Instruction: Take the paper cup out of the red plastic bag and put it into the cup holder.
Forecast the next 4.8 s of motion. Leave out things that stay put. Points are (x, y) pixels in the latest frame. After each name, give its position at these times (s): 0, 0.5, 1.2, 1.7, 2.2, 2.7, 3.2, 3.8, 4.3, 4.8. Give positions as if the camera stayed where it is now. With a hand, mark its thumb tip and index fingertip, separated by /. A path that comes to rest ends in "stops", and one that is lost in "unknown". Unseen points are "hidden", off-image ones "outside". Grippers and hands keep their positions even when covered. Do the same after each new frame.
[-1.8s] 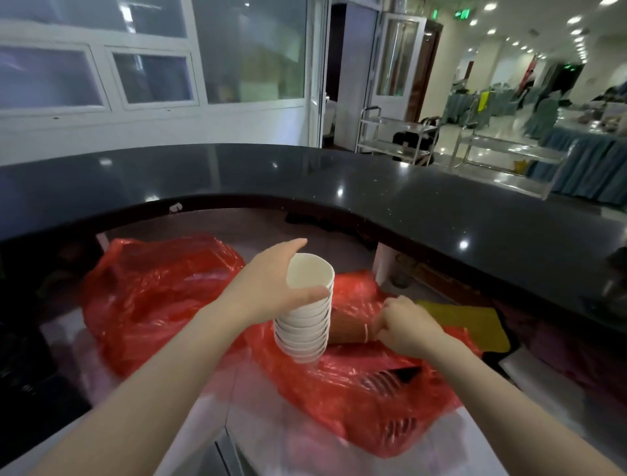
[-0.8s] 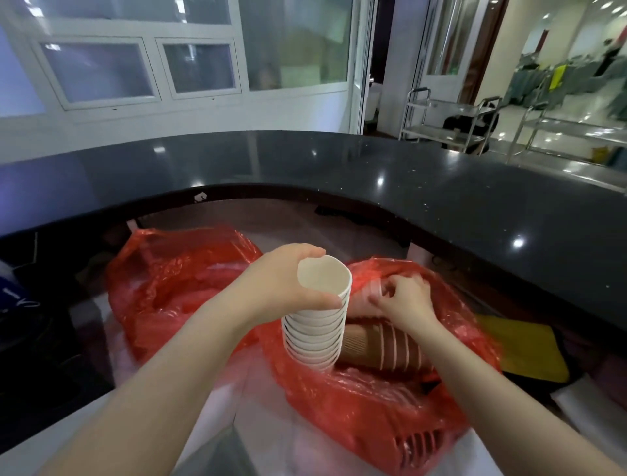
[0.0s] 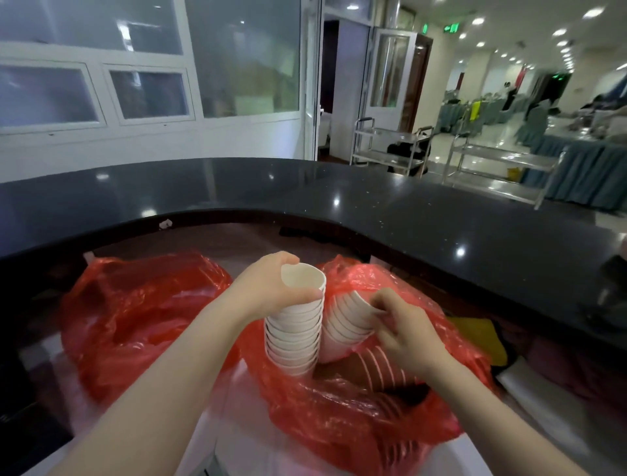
white paper cup stack with logo: (294, 326) (296, 324) (290, 341) (286, 344) (298, 356) (322, 348) (321, 322) (151, 314) hidden hidden
white paper cup stack: (345, 326) (375, 328) (369, 278) (325, 237) (314, 259) (361, 252) (347, 212) (189, 95) hidden hidden
left hand: (323, 291)/(300, 255) (325, 291)/(305, 254) (273, 264)/(298, 254) (282, 276)/(295, 270) (299, 370)/(299, 319) (304, 388)/(308, 324) (292, 366)/(278, 309) (193, 380)/(140, 323) unknown
right hand: (374, 320)/(372, 312) (424, 296)/(421, 287) (445, 286)/(440, 280) (353, 197)/(353, 180) (303, 263)/(318, 218) (329, 305)/(362, 262) (320, 291)/(353, 238) (156, 221)/(202, 159) unknown

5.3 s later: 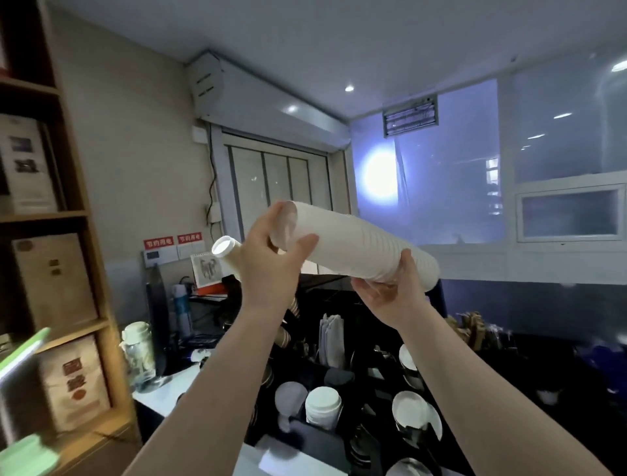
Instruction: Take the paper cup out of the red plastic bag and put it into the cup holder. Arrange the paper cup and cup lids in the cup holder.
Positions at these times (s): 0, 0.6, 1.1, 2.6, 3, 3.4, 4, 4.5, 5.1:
white paper cup stack with logo: (323, 236) (376, 223) (405, 246) (400, 254) stops
white paper cup stack: (400, 263) (405, 271) (414, 282) (409, 293) stops
left hand: (314, 235)/(283, 198) (373, 199)/(369, 172) (405, 232)/(409, 200) outside unknown
right hand: (399, 246)/(373, 258) (413, 261)/(385, 257) (410, 278)/(398, 279) unknown

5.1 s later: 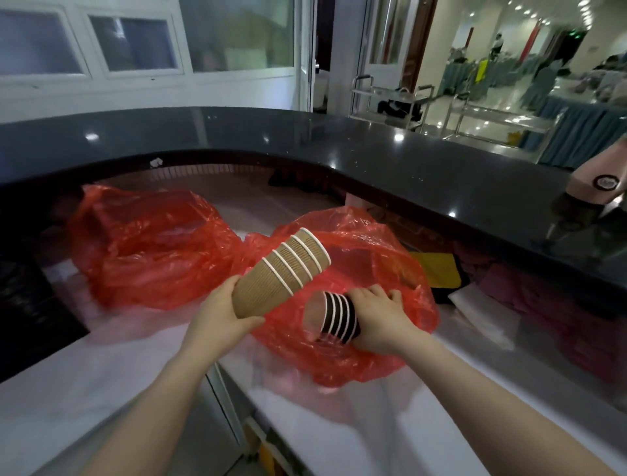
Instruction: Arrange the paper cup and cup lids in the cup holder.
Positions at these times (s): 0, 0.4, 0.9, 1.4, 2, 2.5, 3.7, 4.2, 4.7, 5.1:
brown ribbed paper cup stack: (280, 274) (239, 269) outside hidden hidden hidden hidden hidden hidden hidden
black ribbed paper cup stack: (335, 317) (327, 285) (85, 331) hidden hidden hidden hidden hidden hidden hidden
left hand: (265, 320)/(252, 279) (236, 326)/(213, 287) outside unknown
right hand: (346, 335)/(345, 299) (321, 313)/(338, 259) (101, 312)/(114, 270) unknown

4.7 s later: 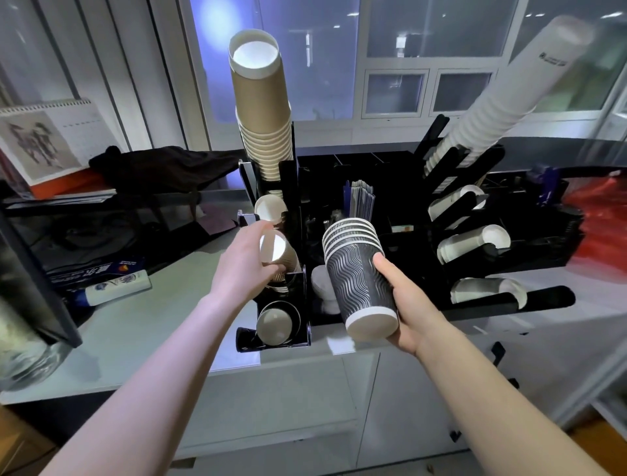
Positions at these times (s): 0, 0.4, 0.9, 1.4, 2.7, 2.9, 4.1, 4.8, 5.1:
black ribbed paper cup stack: (359, 279) (353, 294) (316, 314) (277, 315) (273, 321) (276, 318) (277, 312) stops
left hand: (283, 265)/(273, 225) (267, 274)/(271, 223) (242, 305)/(238, 266) (233, 304)/(249, 295) (264, 329)/(268, 304) (266, 324)/(271, 301) (261, 194)/(244, 163) (270, 155)/(258, 116) (271, 157)/(258, 130)
right hand: (367, 259)/(344, 269) (366, 272)/(337, 287) (336, 288)/(294, 312) (288, 293)/(253, 314) (338, 299)/(325, 299) (336, 298)/(325, 299) (308, 186)/(304, 167) (248, 139)/(270, 101) (242, 134)/(262, 97)

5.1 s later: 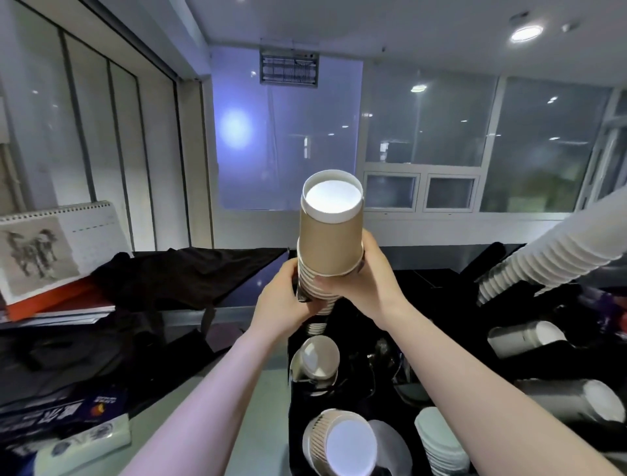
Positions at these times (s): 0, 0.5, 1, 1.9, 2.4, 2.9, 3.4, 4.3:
smooth tan paper cup stack: (330, 231) (354, 210) (338, 269) (317, 309) (311, 340) (315, 352) stops
short smooth tan paper cup stack: (323, 285) (323, 285) (323, 285) (323, 285) (323, 285) (323, 285) (322, 256) (329, 324)
left hand: (334, 300)/(317, 265) (313, 311)/(302, 245) (344, 350)/(323, 267) (314, 368)/(323, 322) (304, 374)/(312, 327) (289, 326)/(283, 289) (310, 310)/(303, 270) (282, 366)/(287, 332)
right hand: (307, 279)/(333, 236) (324, 276)/(349, 213) (326, 342)/(333, 278) (324, 350)/(338, 303) (321, 364)/(325, 312) (334, 297)/(348, 257) (305, 292)/(324, 249) (313, 380)/(324, 313)

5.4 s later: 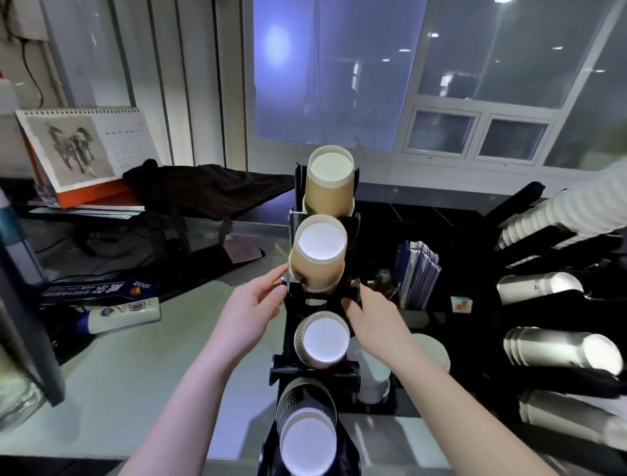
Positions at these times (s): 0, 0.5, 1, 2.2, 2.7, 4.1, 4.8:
white paper cup stack with logo: (602, 198) (602, 198) (602, 198) (602, 198) outside outside outside
left hand: (283, 286)/(294, 263) (289, 285)/(297, 258) (367, 279)/(386, 246) (612, 241)/(614, 207) outside/(622, 168) (626, 232)/(615, 186) outside
right hand: (344, 296)/(339, 296) (351, 297)/(342, 299) (411, 314)/(404, 291) outside outside outside outside

